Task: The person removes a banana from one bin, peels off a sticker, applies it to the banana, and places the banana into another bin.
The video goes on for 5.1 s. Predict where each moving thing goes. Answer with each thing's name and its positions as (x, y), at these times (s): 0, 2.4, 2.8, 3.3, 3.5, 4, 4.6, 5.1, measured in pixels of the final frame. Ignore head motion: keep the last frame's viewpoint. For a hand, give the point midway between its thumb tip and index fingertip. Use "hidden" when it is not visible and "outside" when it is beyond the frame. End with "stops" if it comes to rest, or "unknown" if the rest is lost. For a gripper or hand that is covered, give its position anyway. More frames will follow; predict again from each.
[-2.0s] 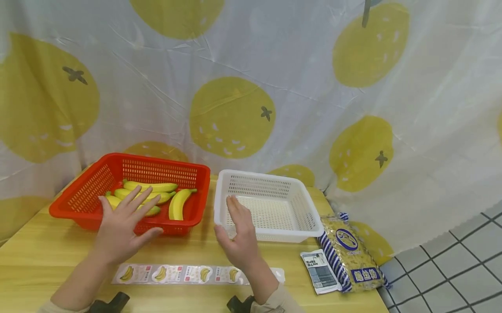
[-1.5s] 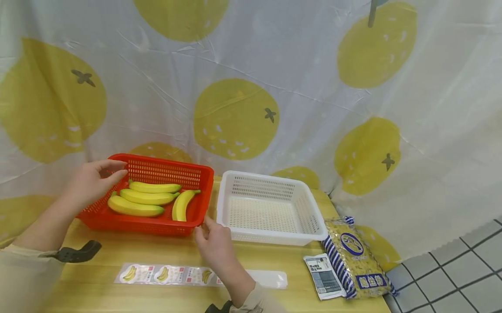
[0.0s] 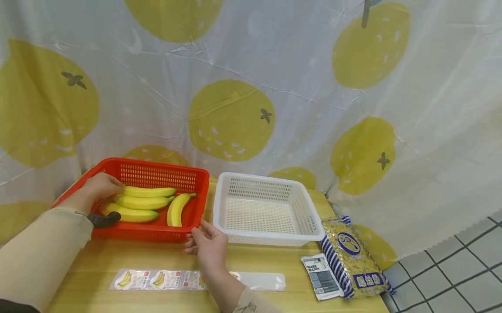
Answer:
yellow banana: (143, 203) (150, 201) (150, 200) (147, 197) (146, 196) (156, 191) (160, 197) (165, 224)
right hand: (189, 224) (189, 224) (189, 224) (190, 224) (190, 224) (190, 223) (188, 227) (193, 234)

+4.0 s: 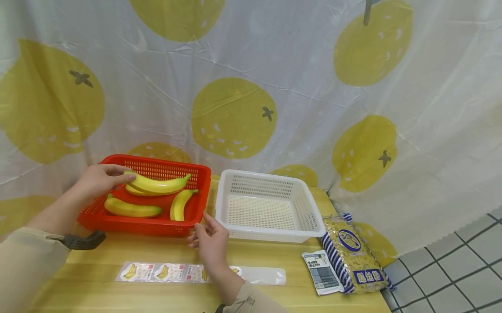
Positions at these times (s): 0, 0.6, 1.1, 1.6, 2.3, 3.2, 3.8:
yellow banana: (159, 186) (163, 191) (167, 217) (196, 260) (200, 261) (197, 269) (199, 266)
white backing strip of banana stickers: (200, 273) (200, 273) (200, 273) (200, 273) (199, 275) (207, 287) (218, 304)
white banana label sticker: (136, 271) (136, 271) (136, 271) (136, 271) hidden hidden (152, 292)
left hand: (126, 174) (129, 183) (131, 207) (160, 240) (150, 264) (147, 280) (155, 287)
right hand: (192, 218) (190, 222) (194, 229) (223, 246) (225, 245) (224, 247) (226, 250)

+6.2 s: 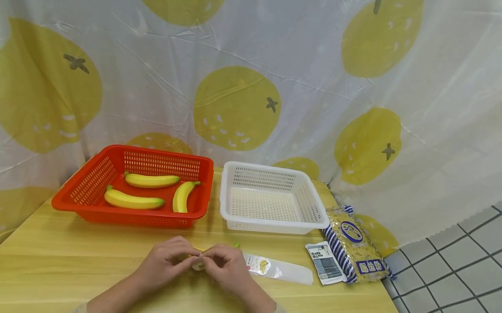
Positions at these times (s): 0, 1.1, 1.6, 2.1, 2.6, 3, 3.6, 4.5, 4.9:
white banana label sticker: (199, 263) (199, 263) (200, 264) (199, 259) (197, 258) (196, 257) (195, 257) (191, 254) (190, 251)
left hand: (193, 260) (192, 259) (191, 259) (190, 257) (189, 256) (188, 256) (184, 256) (180, 251) (177, 249)
right hand: (195, 262) (195, 262) (195, 261) (196, 259) (198, 259) (199, 259) (201, 260) (203, 258) (204, 256)

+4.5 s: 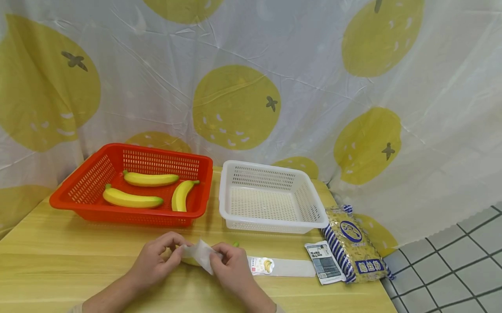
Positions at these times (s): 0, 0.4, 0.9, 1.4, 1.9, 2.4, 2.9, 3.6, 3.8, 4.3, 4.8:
white backing strip of banana stickers: (252, 265) (252, 266) (253, 269) (250, 282) (232, 293) stops
white banana label sticker: (190, 253) (189, 251) (186, 251) (192, 245) (194, 237) (203, 249) stops
left hand: (179, 250) (176, 248) (174, 247) (174, 243) (177, 244) (185, 256) (186, 243) (187, 254) stops
right hand: (202, 257) (203, 256) (204, 259) (189, 294) (194, 265) (206, 245) (206, 247) (204, 255) (204, 255) (202, 256) (203, 251)

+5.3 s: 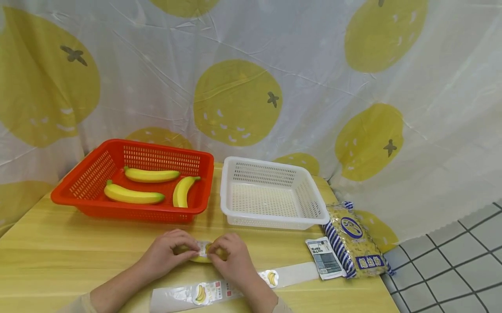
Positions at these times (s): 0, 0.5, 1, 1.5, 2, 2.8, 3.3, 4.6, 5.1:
yellow banana: (202, 253) (203, 252) (203, 252) (202, 253) (201, 253) (202, 252) (203, 254) (236, 254) (257, 252)
white banana label sticker: (204, 248) (203, 247) (204, 247) (203, 248) (201, 250) (204, 249) (205, 252) (240, 252) (263, 249)
left hand: (192, 255) (192, 253) (193, 252) (193, 251) (194, 251) (192, 249) (193, 252) (222, 214) (222, 215)
right hand: (203, 256) (202, 255) (202, 254) (203, 253) (200, 253) (205, 245) (208, 253) (241, 255) (265, 251)

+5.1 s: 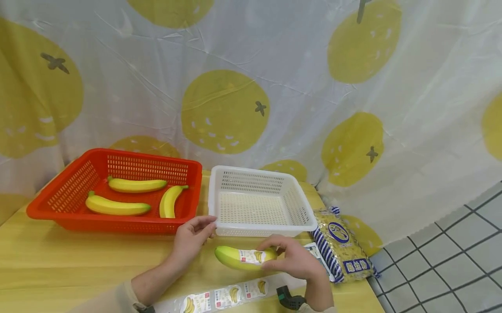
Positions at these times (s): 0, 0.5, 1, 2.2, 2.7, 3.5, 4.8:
yellow banana: (246, 260) (258, 197) (240, 185) (240, 198) stops
white banana label sticker: (252, 256) (261, 195) (242, 183) (242, 195) stops
left hand: (210, 223) (211, 223) (211, 225) (211, 225) (212, 226) (153, 168) (124, 171)
right hand: (254, 259) (262, 200) (242, 187) (242, 199) (243, 184) (192, 214) (177, 224)

